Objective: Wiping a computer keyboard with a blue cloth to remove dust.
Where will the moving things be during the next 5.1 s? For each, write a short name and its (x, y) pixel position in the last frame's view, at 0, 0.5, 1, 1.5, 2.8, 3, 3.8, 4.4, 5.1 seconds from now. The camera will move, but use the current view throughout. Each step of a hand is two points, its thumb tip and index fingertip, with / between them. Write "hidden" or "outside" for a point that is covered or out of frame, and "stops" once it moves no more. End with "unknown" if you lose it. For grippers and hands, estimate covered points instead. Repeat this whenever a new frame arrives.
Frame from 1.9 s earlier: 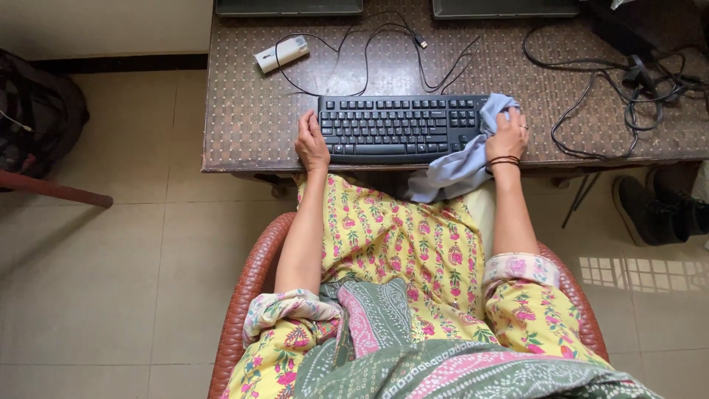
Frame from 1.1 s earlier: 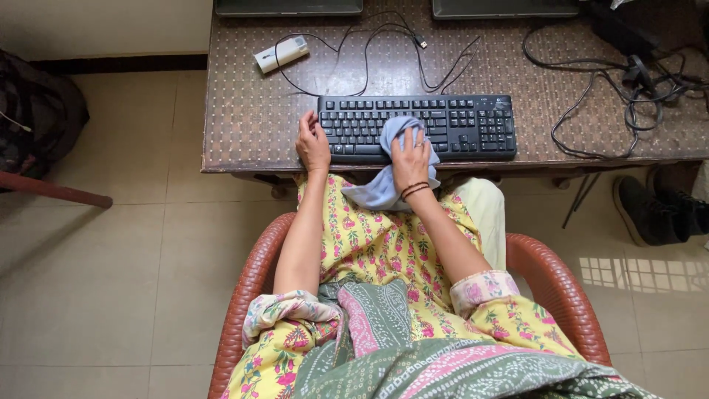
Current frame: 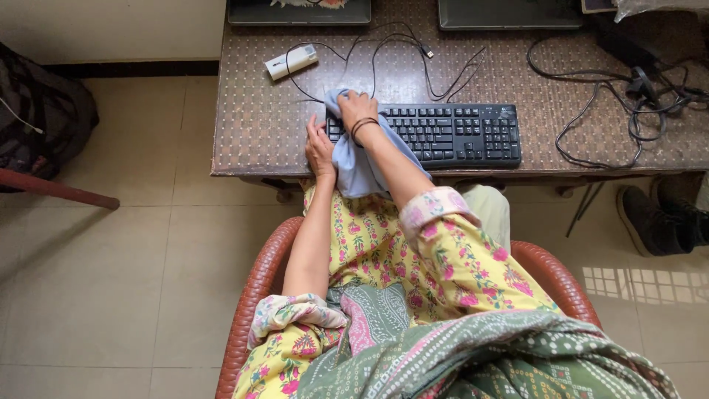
light blue cloth: (354, 146) (364, 160) (468, 163) (471, 161) (470, 164) (409, 163) (480, 161) (362, 160) (386, 155)
left hand: (319, 126)/(314, 113) (318, 125)/(300, 111) (327, 120)/(318, 111) (310, 98)/(322, 110) (304, 114)/(316, 129) (304, 112)/(317, 127) (305, 109)/(315, 124) (292, 108)/(317, 116) (332, 110)/(327, 113)
right hand: (341, 111)/(335, 103) (337, 131)/(333, 125) (490, 128)/(496, 118) (516, 131)/(523, 107) (497, 127)/(494, 112) (411, 131)/(408, 120) (521, 128)/(519, 112) (322, 118)/(317, 107) (385, 114)/(377, 100)

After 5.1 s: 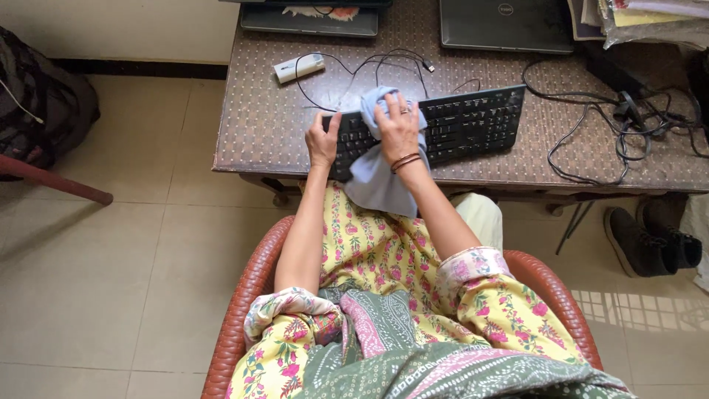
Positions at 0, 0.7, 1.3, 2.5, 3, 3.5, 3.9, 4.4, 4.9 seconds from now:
black wired keyboard: (423, 132) (415, 135) (430, 124) (428, 122) (413, 146) (414, 147) (412, 149) (412, 149) (416, 144)
light blue cloth: (384, 158) (467, 171) (404, 174) (453, 160) (448, 168) (361, 179) (435, 173) (452, 166) (360, 178)
left hand: (335, 112)/(330, 116) (332, 131)/(341, 128) (336, 129)/(351, 134) (342, 139)/(341, 127) (320, 133)/(328, 138) (317, 141)/(327, 148) (325, 144)/(329, 151) (322, 143)/(326, 147) (313, 135)/(319, 143)
right hand: (385, 119)/(379, 106) (499, 143)/(502, 129) (406, 157)/(399, 145) (487, 103)/(483, 93) (473, 130)/(479, 113) (327, 157)/(328, 139) (440, 137)/(445, 126) (469, 123)/(484, 115) (332, 145)/(339, 127)

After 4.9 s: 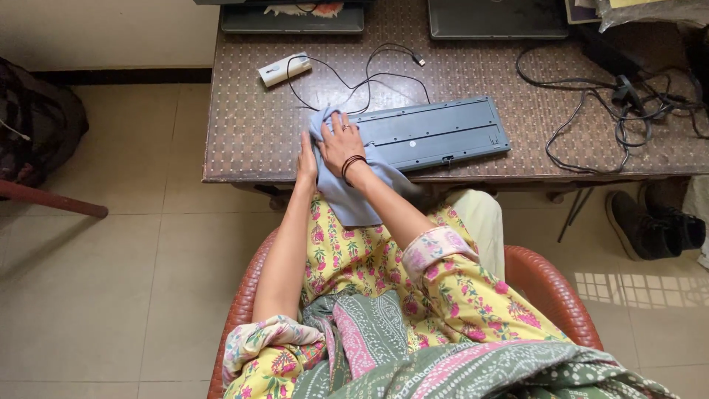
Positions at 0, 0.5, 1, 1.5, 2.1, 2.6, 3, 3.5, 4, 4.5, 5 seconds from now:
black wired keyboard: (410, 137) (407, 140) (408, 140) (409, 142) (412, 142) (407, 140) (407, 140) (406, 144) (407, 142) (406, 141) (427, 130)
light blue cloth: (354, 175) (418, 168) (391, 174) (402, 174) (423, 169) (353, 179) (440, 165) (406, 168) (362, 178) (447, 184) (455, 189)
left hand: (304, 134)/(312, 142) (314, 141)/(319, 148) (316, 140)/(320, 147) (316, 142)/(320, 151) (319, 142)/(322, 149) (306, 138)/(317, 144) (317, 144)/(319, 147) (306, 138)/(317, 143) (304, 136)/(318, 146) (321, 146)/(322, 146) (332, 126)/(338, 115)
right hand: (323, 144)/(330, 124) (428, 143)/(429, 129) (398, 149)/(399, 135) (409, 146)/(409, 145) (434, 127)/(440, 123) (343, 148)/(337, 141) (461, 120)/(458, 116) (406, 120)/(412, 116) (328, 167)/(323, 156) (468, 157)/(467, 151) (511, 165)/(512, 154)

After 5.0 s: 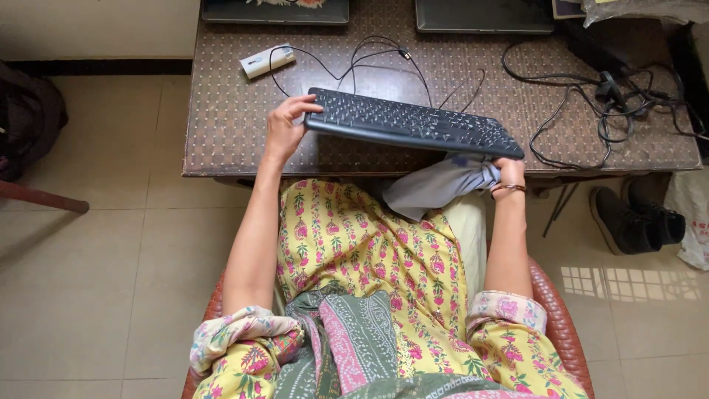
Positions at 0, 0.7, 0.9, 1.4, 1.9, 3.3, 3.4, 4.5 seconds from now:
black wired keyboard: (412, 124) (402, 144) (399, 142) (385, 153) (382, 151) (370, 151) (371, 152) (377, 148)
light blue cloth: (441, 184) (456, 195) (470, 188) (437, 182) (435, 179) (399, 168) (379, 167) (439, 163)
left hand: (316, 119)/(321, 108) (294, 134)/(295, 130) (299, 138)/(304, 134) (280, 145)/(276, 149) (435, 112)/(433, 105) (294, 140)/(279, 123) (293, 141)/(280, 123) (315, 141)/(300, 117)
right hand: (495, 160)/(496, 149) (498, 192)/(517, 180) (515, 182)/(546, 174) (468, 150)/(475, 138) (468, 146)/(473, 135) (378, 142)/(379, 131) (350, 141)/(350, 131) (441, 130)/(431, 117)

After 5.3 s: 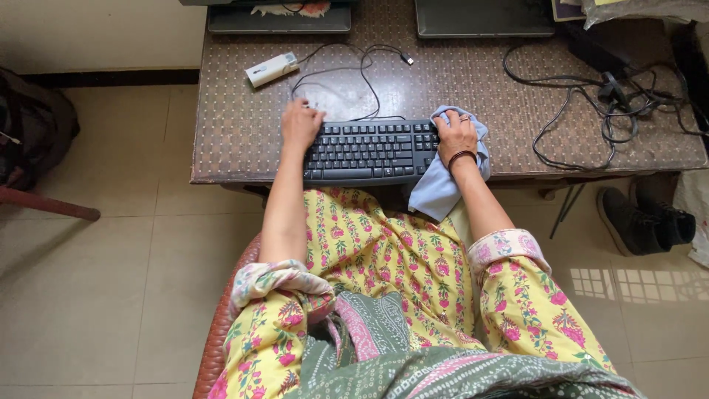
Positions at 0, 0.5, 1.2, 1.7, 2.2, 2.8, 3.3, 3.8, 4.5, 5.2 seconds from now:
black wired keyboard: (383, 153) (380, 151) (382, 148) (380, 145) (373, 143) stops
light blue cloth: (445, 166) (439, 166) (403, 165) (424, 163) (424, 153) (388, 161) (335, 164) (328, 146) (421, 153) (379, 163)
left hand: (320, 114)/(316, 116) (312, 141)/(296, 120) (292, 126)/(289, 121) (291, 126)/(285, 117) (253, 114)/(269, 106) (264, 119)/(275, 111) (265, 121)/(272, 112) (265, 122)/(271, 113) (272, 123)/(278, 117) (274, 124)/(279, 118)
right hand: (444, 131)/(435, 120) (422, 133)/(412, 122) (379, 158)/(390, 130) (424, 175)/(446, 137) (429, 147)/(447, 123) (383, 140)/(374, 115) (313, 155)/(296, 134) (307, 135)/(292, 117) (427, 139)/(427, 121) (355, 142)/(347, 126)

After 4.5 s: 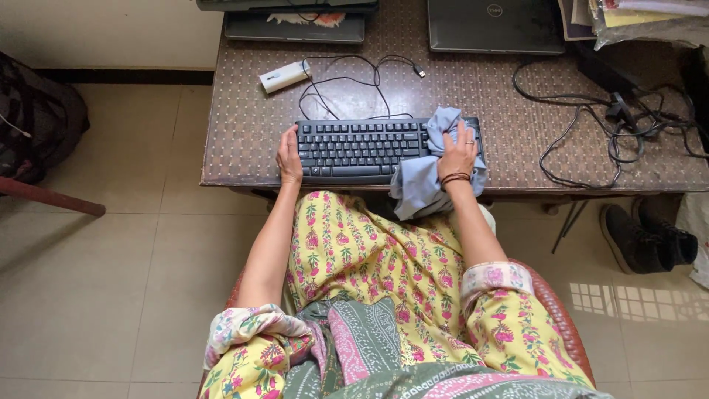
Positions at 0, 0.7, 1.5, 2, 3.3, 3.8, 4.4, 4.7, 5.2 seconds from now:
light blue cloth: (435, 167) (394, 176) (377, 178) (372, 180) (433, 180) (351, 181) (401, 184) (362, 180) (347, 185)
left hand: (290, 132)/(295, 126) (291, 133)/(296, 126) (293, 135)/(297, 128) (292, 134)/(298, 128) (288, 133)/(299, 128) (284, 132)/(297, 127) (285, 132)/(299, 127) (280, 131)/(296, 126) (273, 132)/(292, 126)
right hand: (442, 154)/(443, 135) (370, 154)/(363, 138) (361, 162)/(351, 149) (359, 173)/(348, 162) (432, 163)/(425, 151) (330, 184)/(323, 172) (391, 176)/(383, 166) (342, 177)/(336, 166) (324, 191)/(317, 180)

